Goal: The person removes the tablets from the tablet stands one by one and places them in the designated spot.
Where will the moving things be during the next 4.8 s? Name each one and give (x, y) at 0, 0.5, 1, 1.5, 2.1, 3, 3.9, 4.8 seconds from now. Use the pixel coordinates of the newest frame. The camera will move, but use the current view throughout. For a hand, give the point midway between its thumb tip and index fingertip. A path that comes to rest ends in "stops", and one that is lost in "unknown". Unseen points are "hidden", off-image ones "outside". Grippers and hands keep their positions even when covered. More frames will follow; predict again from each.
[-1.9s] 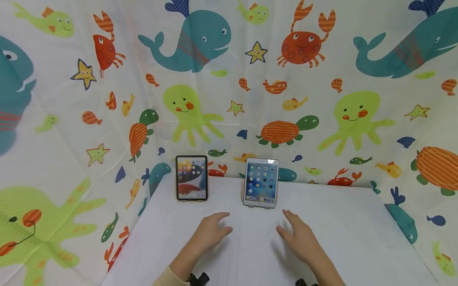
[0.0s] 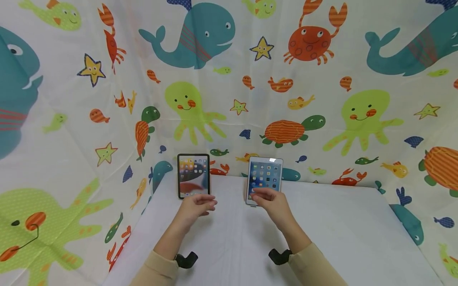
left hand: (210, 201) (204, 195) (196, 188) (185, 180) (176, 173) (168, 166) (173, 161) (174, 161)
right hand: (249, 194) (240, 188) (231, 183) (221, 177) (215, 171) (211, 163) (205, 161) (204, 162)

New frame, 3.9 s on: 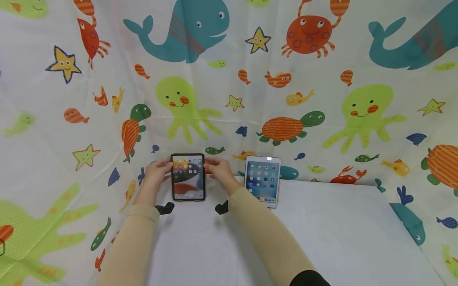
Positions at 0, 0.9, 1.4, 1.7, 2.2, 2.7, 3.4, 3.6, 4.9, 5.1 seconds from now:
black-framed tablet: (188, 176) (188, 177) (187, 178) (187, 178) (185, 178) (185, 181) (186, 190) (185, 193) (183, 215) (182, 218)
left hand: (166, 161) (167, 161) (166, 163) (166, 163) (165, 162) (164, 162) (166, 170) (166, 173) (165, 195) (165, 197)
right hand: (199, 161) (198, 162) (197, 164) (197, 164) (195, 163) (196, 165) (198, 172) (197, 175) (197, 196) (197, 199)

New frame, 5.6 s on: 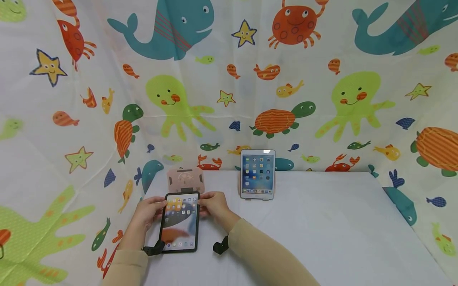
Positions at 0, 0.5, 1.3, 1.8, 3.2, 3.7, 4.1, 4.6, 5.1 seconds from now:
black-framed tablet: (180, 222) (180, 228) (179, 232) stops
left hand: (161, 201) (162, 207) (161, 211) (162, 211) (157, 212) (154, 212) (152, 209) (153, 204) (164, 198)
right hand: (193, 201) (194, 208) (194, 212) (197, 211) (201, 210) (205, 201) (204, 202) (205, 203) (214, 201)

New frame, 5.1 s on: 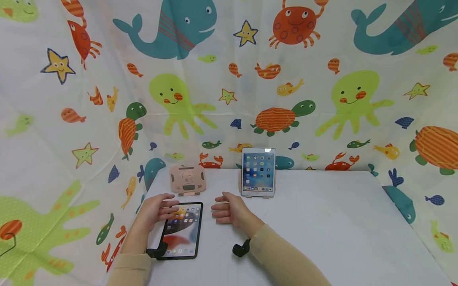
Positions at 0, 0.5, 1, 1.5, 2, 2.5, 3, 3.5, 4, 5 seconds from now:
left hand: (166, 195) (178, 189) (193, 184) (201, 183) (209, 181) (215, 176) (221, 169) (222, 166) (228, 163) (239, 158)
right hand: (215, 198) (224, 192) (235, 187) (256, 187) (279, 179) (287, 172) (289, 165) (287, 161) (284, 160) (275, 155)

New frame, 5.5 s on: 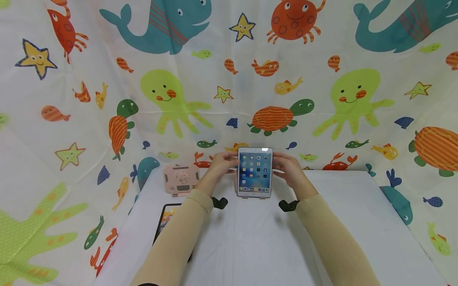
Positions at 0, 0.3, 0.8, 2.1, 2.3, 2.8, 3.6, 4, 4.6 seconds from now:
white-framed tablet: (255, 172) (255, 172) (255, 173) (255, 174) (255, 173) (256, 174) (259, 185) (259, 191) (261, 200)
left hand: (235, 157) (236, 158) (236, 159) (236, 158) (236, 158) (237, 158) (238, 165) (240, 170) (241, 179)
right hand: (270, 155) (269, 156) (268, 157) (268, 158) (269, 157) (270, 157) (272, 165) (274, 170) (275, 179)

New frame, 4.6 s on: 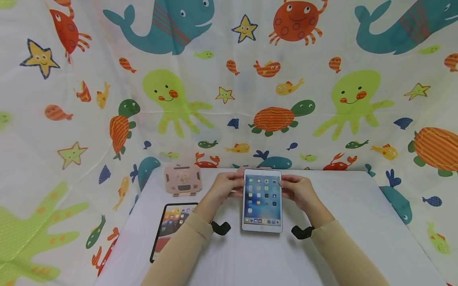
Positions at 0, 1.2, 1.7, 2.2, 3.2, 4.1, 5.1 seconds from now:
white-framed tablet: (262, 200) (263, 222) (261, 228) (260, 233) (255, 228) stops
left hand: (242, 179) (243, 200) (241, 207) (239, 211) (236, 207) (233, 207) (230, 205)
right hand: (276, 179) (276, 199) (273, 206) (272, 211) (268, 207) (271, 206) (280, 197)

